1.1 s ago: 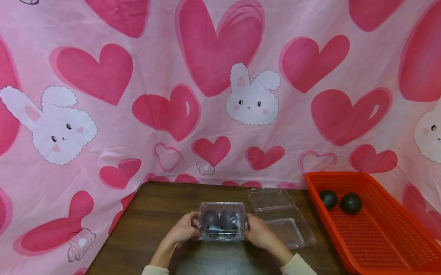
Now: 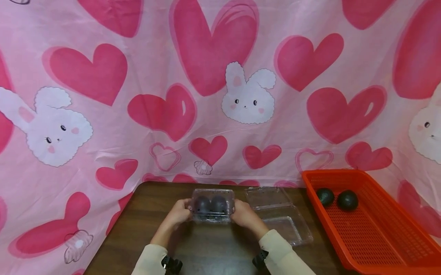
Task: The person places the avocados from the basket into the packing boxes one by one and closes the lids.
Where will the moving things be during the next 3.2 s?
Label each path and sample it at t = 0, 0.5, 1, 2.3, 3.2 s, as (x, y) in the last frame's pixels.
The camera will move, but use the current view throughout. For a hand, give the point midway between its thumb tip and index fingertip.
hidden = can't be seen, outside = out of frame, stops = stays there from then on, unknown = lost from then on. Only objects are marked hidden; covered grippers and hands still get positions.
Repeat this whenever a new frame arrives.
left hand: (193, 210) (189, 206) (195, 194) (247, 217) (260, 230)
right hand: (232, 217) (230, 213) (240, 199) (293, 188) (319, 180)

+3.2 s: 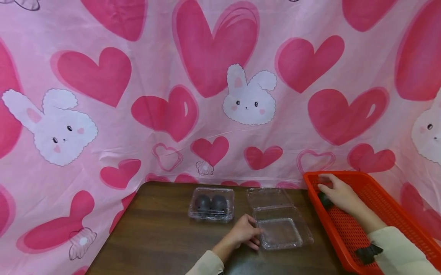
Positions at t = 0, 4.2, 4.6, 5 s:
dark green avocado: hidden (350, 191) (343, 187) (333, 183)
left hand: (260, 230) (252, 227) stops
right hand: (320, 182) (353, 188) (347, 183) (336, 180)

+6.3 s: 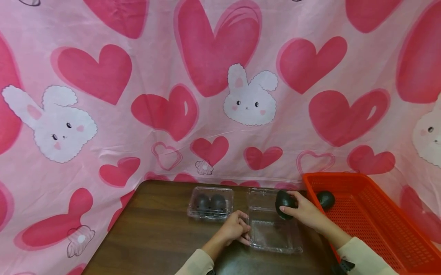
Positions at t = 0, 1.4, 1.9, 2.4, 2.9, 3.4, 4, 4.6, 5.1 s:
dark green avocado: (285, 205) (262, 228) stops
right hand: (285, 203) (263, 227) (263, 227) (270, 222) (278, 213) (294, 196) (319, 182) (332, 184) (329, 195)

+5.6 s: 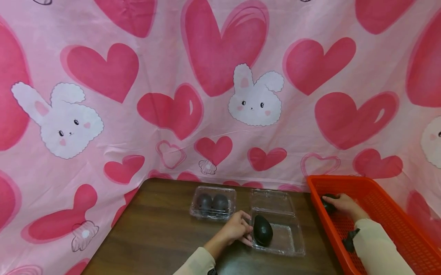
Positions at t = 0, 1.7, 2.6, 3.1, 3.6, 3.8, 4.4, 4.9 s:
dark green avocado: (330, 203) (334, 195) (325, 193) (310, 198) (298, 208) (293, 213) (285, 222) (280, 225)
right hand: (328, 202) (337, 190) (327, 188) (310, 194) (297, 205) (292, 211) (283, 223) (280, 228)

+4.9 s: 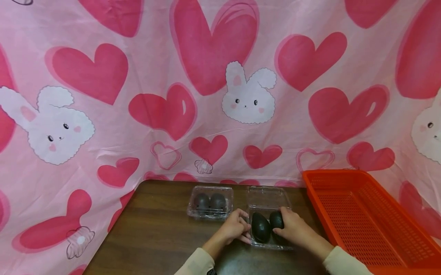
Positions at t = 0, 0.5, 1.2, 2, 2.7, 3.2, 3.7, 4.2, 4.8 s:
right hand: (277, 225) (276, 226) (280, 204) (285, 194) (285, 194) (289, 184) (294, 185) (300, 206) (302, 229)

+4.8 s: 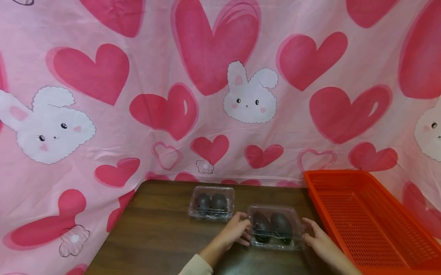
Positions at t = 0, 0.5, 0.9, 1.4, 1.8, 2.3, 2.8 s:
clear plastic clamshell box: (275, 227) (275, 227) (274, 228) (274, 228) (273, 224) (270, 214) (268, 208)
dark green avocado: (262, 228) (261, 227) (262, 227) (262, 226) (261, 223) (259, 213) (256, 207)
dark green avocado: (281, 228) (281, 227) (281, 227) (280, 227) (280, 224) (277, 214) (274, 207)
left hand: (250, 224) (253, 232) (253, 234) (253, 234) (252, 230) (251, 219) (250, 216)
right hand: (304, 230) (302, 239) (301, 240) (300, 242) (300, 237) (296, 225) (293, 216)

